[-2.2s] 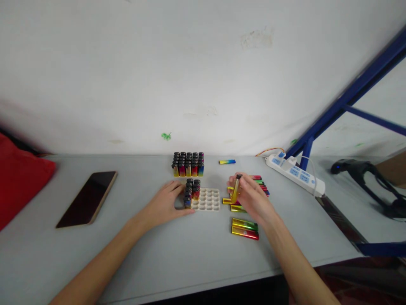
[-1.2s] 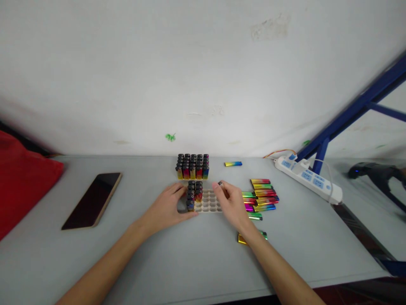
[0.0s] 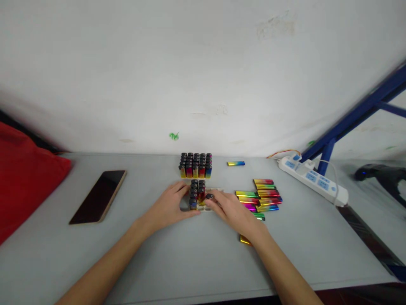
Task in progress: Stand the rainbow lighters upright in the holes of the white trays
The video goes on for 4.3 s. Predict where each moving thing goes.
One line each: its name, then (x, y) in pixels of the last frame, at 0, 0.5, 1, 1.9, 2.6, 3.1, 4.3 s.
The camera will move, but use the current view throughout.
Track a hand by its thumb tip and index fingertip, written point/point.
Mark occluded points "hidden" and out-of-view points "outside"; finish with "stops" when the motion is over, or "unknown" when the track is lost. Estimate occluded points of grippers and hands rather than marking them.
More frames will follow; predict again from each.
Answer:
white tray with holes: (207, 199) (207, 199) (209, 199) (210, 192) (209, 193) (207, 192) (206, 190)
blue and gold lighter: (268, 208) (268, 208) (268, 208) (276, 206) (222, 184) (223, 194) (204, 195)
left hand: (199, 211)/(196, 193) (199, 208)/(195, 194) (200, 208)/(194, 192) (201, 199)/(197, 185) (201, 203)/(196, 190) (201, 202)/(192, 193) (201, 201)/(194, 193)
right hand: (204, 202)/(205, 204) (198, 203)/(203, 199) (256, 200)/(254, 201) (276, 210)/(269, 203) (220, 174)/(216, 180) (219, 177)/(221, 202) (204, 197)/(203, 196)

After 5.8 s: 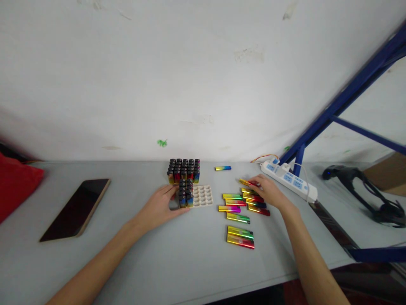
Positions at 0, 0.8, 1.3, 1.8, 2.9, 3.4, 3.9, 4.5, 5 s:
red and gold lighter: (249, 182) (214, 186) (214, 197) (212, 193) (196, 190) stops
blue and gold lighter: (223, 168) (223, 168) (223, 168) (223, 168) (223, 168) (223, 169) (223, 170) (218, 180) (215, 189)
left hand: (189, 207)/(184, 192) (187, 210)/(182, 199) (187, 210)/(185, 195) (187, 210)/(183, 198) (186, 215)/(181, 203) stops
right hand: (248, 183)/(246, 184) (211, 178)/(206, 187) (209, 182)/(212, 205) (209, 180)/(207, 200) (197, 195)/(195, 187) (229, 170)/(223, 166) (229, 174)/(224, 170) (221, 175)/(220, 165) (214, 179)/(210, 183)

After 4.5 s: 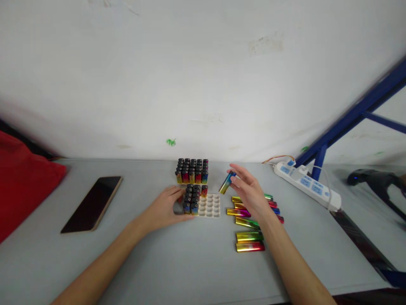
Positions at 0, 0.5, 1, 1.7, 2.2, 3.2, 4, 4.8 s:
blue and gold lighter: (227, 182) (224, 192) (228, 198) (229, 197) (212, 198) (204, 194) stops
red and gold lighter: (267, 205) (267, 205) (267, 205) (267, 205) (267, 205) hidden (265, 194) (223, 194)
right hand: (230, 177)/(229, 166) (223, 181)/(218, 184) (215, 192)/(226, 206) (219, 191)/(227, 203) (209, 194)/(215, 204) (258, 200)/(253, 186) (268, 189)/(267, 188) (210, 190)/(220, 205)

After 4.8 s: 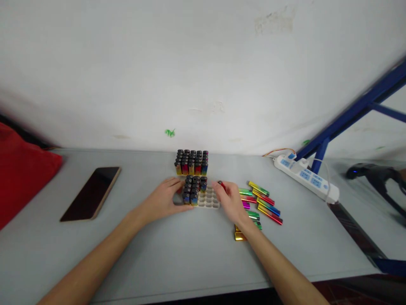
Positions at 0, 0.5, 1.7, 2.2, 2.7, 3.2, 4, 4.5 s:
red and gold lighter: (223, 186) (219, 183) (202, 189) stops
green and gold lighter: (245, 192) (245, 192) hidden (242, 190) (238, 175) (222, 184) (223, 191) (224, 183)
right hand: (210, 181)/(220, 197) (211, 181)/(215, 193) (221, 184)/(223, 187) (245, 192)/(241, 191) (239, 171)/(236, 174) (216, 174)/(214, 181) (211, 185)/(221, 201) (215, 181)/(217, 194)

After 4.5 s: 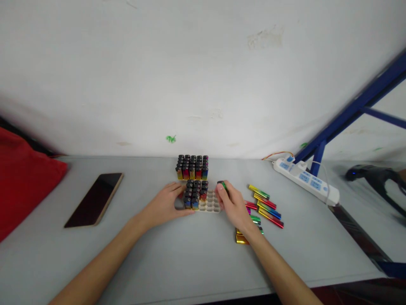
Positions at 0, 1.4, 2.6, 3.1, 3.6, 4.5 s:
green and gold lighter: (224, 186) (203, 197) stops
green and gold lighter: (259, 191) (256, 186) (242, 160) (229, 190) (224, 195) (223, 195)
right hand: (216, 185)/(217, 198) (246, 185)/(245, 187) (250, 160)/(247, 163) (230, 175)/(225, 185) (220, 181)/(223, 204) (221, 180)/(215, 198)

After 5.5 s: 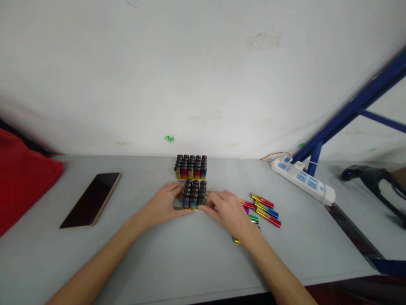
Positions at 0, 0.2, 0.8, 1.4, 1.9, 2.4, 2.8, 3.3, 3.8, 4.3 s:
red and gold lighter: (263, 201) (263, 201) (262, 200) (259, 183) (225, 184) (228, 188) (227, 194) (218, 191) (212, 187) (210, 187)
right hand: (197, 208)/(206, 207) (204, 204)/(214, 208) (267, 201)/(264, 204) (259, 181)/(258, 179) (220, 175)/(219, 170) (218, 181)/(220, 194) (216, 190)/(225, 201) (214, 185)/(218, 195) (208, 190)/(210, 192) (250, 207)/(246, 192)

